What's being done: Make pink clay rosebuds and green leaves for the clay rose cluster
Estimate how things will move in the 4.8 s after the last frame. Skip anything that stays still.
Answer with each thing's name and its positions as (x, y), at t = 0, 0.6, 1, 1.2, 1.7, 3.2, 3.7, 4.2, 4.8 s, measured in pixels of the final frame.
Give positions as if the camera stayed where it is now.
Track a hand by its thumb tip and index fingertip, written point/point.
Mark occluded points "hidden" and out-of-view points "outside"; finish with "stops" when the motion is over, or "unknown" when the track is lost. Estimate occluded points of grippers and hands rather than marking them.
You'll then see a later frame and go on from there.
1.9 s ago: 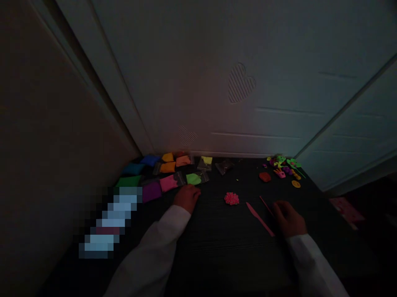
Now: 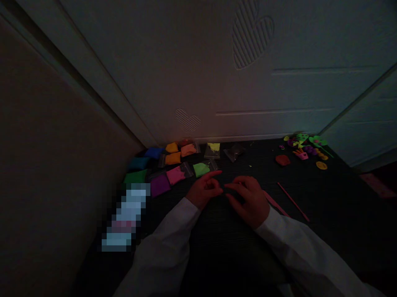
left hand: (226, 192)/(223, 172) (224, 189)/(222, 172) (224, 191)/(223, 172) (221, 184)/(222, 173) (229, 194)/(230, 179) (213, 176)/(217, 178) stops
right hand: (233, 196)/(228, 186) (234, 196)/(229, 185) (234, 196)/(229, 185) (233, 196)/(229, 185) (230, 198)/(227, 189) (293, 155)/(294, 148) (290, 155)/(287, 158) unknown

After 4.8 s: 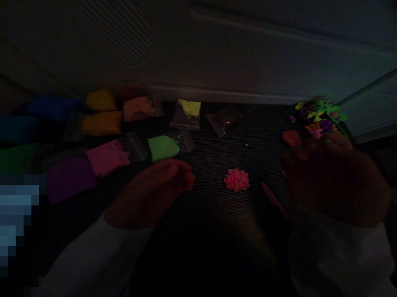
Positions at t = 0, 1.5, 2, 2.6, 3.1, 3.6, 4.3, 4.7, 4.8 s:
left hand: (178, 168)/(187, 168) (177, 168)/(186, 168) (178, 169)/(188, 168) (178, 169)/(188, 169) (166, 164)/(178, 164) (168, 162)/(181, 164) stops
right hand: (325, 146)/(332, 141) (331, 136)/(324, 139) (334, 153)/(338, 157) (294, 174)/(293, 178) (206, 222)/(213, 223) (217, 234)/(209, 219) (213, 237)/(200, 215) stops

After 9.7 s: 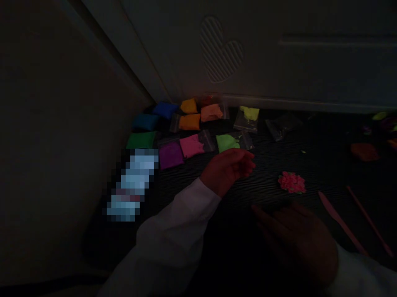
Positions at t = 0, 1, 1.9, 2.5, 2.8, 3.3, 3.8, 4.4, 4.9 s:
right hand: (262, 227)/(251, 210) (261, 226)/(251, 208) (258, 213)/(257, 206) (262, 228)/(252, 210) stops

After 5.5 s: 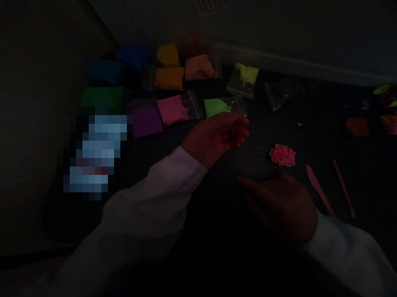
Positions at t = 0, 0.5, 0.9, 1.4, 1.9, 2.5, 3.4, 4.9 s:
small light green clay piece: hidden (239, 178) (240, 179) (243, 179) (243, 176) (258, 183) (265, 174) (270, 177)
left hand: (235, 114)/(247, 123) (236, 114)/(246, 123) (236, 115)/(247, 123) (236, 113)/(247, 123) (238, 115)/(247, 124) (264, 176)/(255, 183) (265, 172)/(264, 176) (253, 144)/(260, 146)
right hand: (249, 196)/(239, 180) (252, 196)/(242, 182) (253, 195)/(243, 182) (251, 192)/(246, 182) (250, 188)/(247, 182) (266, 198)/(263, 189) (268, 188)/(274, 178) (277, 188)/(276, 184)

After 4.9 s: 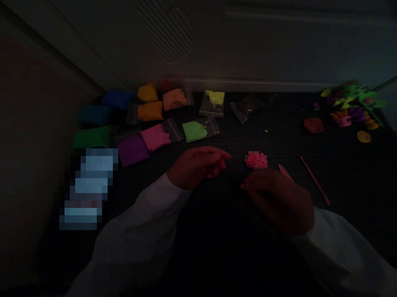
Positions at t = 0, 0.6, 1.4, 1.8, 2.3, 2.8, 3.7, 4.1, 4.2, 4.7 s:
small light green clay piece: (242, 183) (240, 189) (238, 196) (233, 196) (228, 197) (223, 197) hidden hidden hidden hidden
left hand: (222, 157)/(230, 158) (218, 150)/(223, 151) stops
right hand: (249, 191)/(245, 188) (243, 203)/(246, 199) (245, 202)/(231, 189) (240, 209)/(237, 203) (235, 209)/(231, 201) (227, 203)/(224, 190) (233, 204)/(225, 190) (230, 207)/(221, 194) (230, 207)/(221, 192) (233, 205)/(225, 192)

